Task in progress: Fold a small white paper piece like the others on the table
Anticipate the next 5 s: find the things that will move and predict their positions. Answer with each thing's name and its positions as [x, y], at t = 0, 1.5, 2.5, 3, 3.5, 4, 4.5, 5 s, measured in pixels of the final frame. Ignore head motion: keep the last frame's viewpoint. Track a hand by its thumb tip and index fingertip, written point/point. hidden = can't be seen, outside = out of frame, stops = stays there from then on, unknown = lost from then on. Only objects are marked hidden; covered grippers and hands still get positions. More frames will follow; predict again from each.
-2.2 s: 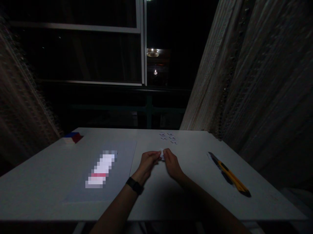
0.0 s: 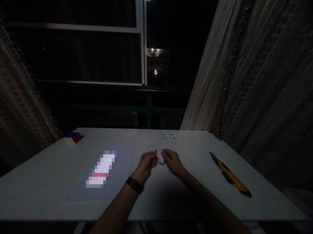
left hand: [158, 152]/[158, 154] [159, 152]/[159, 156] [161, 152]/[160, 155] [161, 152]/[160, 153] [162, 155]/[159, 154] [164, 157]/[159, 153] [163, 157]/[158, 155] [160, 153]/[159, 155]
right hand: [162, 153]/[159, 155] [163, 152]/[164, 152] [164, 152]/[167, 151] [165, 150]/[166, 155] [163, 152]/[165, 157] [162, 153]/[163, 156] [162, 155]/[162, 154] [159, 158]/[160, 157]

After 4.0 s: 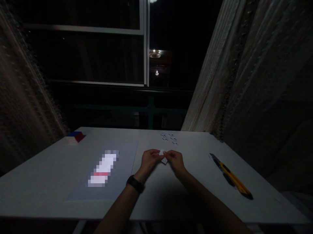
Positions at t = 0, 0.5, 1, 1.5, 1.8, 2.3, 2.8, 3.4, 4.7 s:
small white folded paper: [163, 157] [163, 157] [162, 157] [161, 158] [162, 157] [159, 157] [157, 157] [159, 156] [163, 158]
left hand: [166, 157]/[160, 153] [164, 157]/[160, 155] [162, 153]/[161, 155] [163, 156]/[159, 156] [165, 157]/[162, 153] [160, 151]/[159, 155] [158, 151]/[155, 152] [160, 152]/[156, 152] [163, 155]/[161, 155]
right hand: [164, 153]/[164, 156] [164, 155]/[163, 154] [161, 158]/[162, 157] [160, 161]/[160, 155] [163, 156]/[162, 156] [162, 159]/[159, 158] [164, 159]/[158, 158] [166, 159]/[160, 157] [164, 154]/[166, 155]

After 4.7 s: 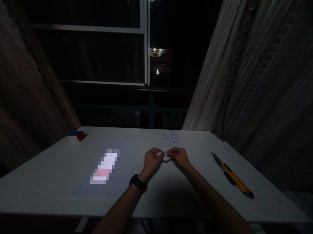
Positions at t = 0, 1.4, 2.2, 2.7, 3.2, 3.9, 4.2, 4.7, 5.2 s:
small white folded paper: [165, 157] [164, 156] [165, 156] [164, 156] [164, 157] [161, 155] [159, 159] [160, 158] [162, 152]
left hand: [165, 153]/[163, 153] [167, 155]/[160, 151] [168, 159]/[163, 152] [166, 160]/[162, 153] [167, 160]/[162, 154] [164, 151]/[161, 152] stops
right hand: [166, 152]/[168, 154] [166, 151]/[168, 153] [166, 153]/[168, 149] [164, 156]/[166, 151] [164, 156]/[168, 151] [162, 158]/[164, 158] [161, 158]/[163, 160] [161, 160]/[163, 162] [164, 154]/[166, 154]

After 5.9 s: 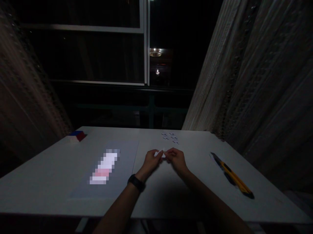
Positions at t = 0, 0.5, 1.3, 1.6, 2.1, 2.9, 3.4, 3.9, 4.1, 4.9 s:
right hand: [165, 153]/[167, 155] [165, 152]/[167, 155] [165, 153]/[166, 153] [165, 153]/[165, 154] [165, 154]/[166, 155] [165, 150]/[166, 157] [166, 150]/[166, 157] [166, 151]/[167, 157] [166, 150]/[166, 157] [164, 155]/[166, 163]

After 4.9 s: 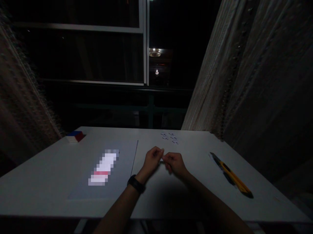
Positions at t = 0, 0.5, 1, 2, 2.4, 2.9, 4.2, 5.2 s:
small white folded paper: [162, 159] [161, 159] [160, 161] [159, 154] [159, 151] [162, 153] [164, 155] [164, 158]
right hand: [163, 156]/[165, 163] [161, 160]/[165, 165] [161, 160]/[165, 165] [162, 159]/[164, 146] [163, 160]/[160, 154] [167, 155]/[162, 153] [166, 153]/[166, 154] [167, 155]/[167, 157]

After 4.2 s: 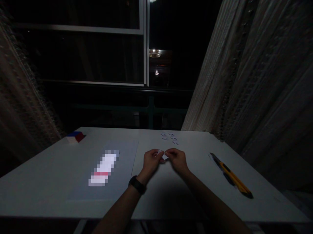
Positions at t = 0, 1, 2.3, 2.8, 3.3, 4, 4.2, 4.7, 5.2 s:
left hand: [165, 152]/[163, 154] [168, 160]/[164, 160] [163, 154]/[163, 155] [165, 156]/[163, 156] [165, 154]/[163, 155] [166, 156]/[163, 156] stops

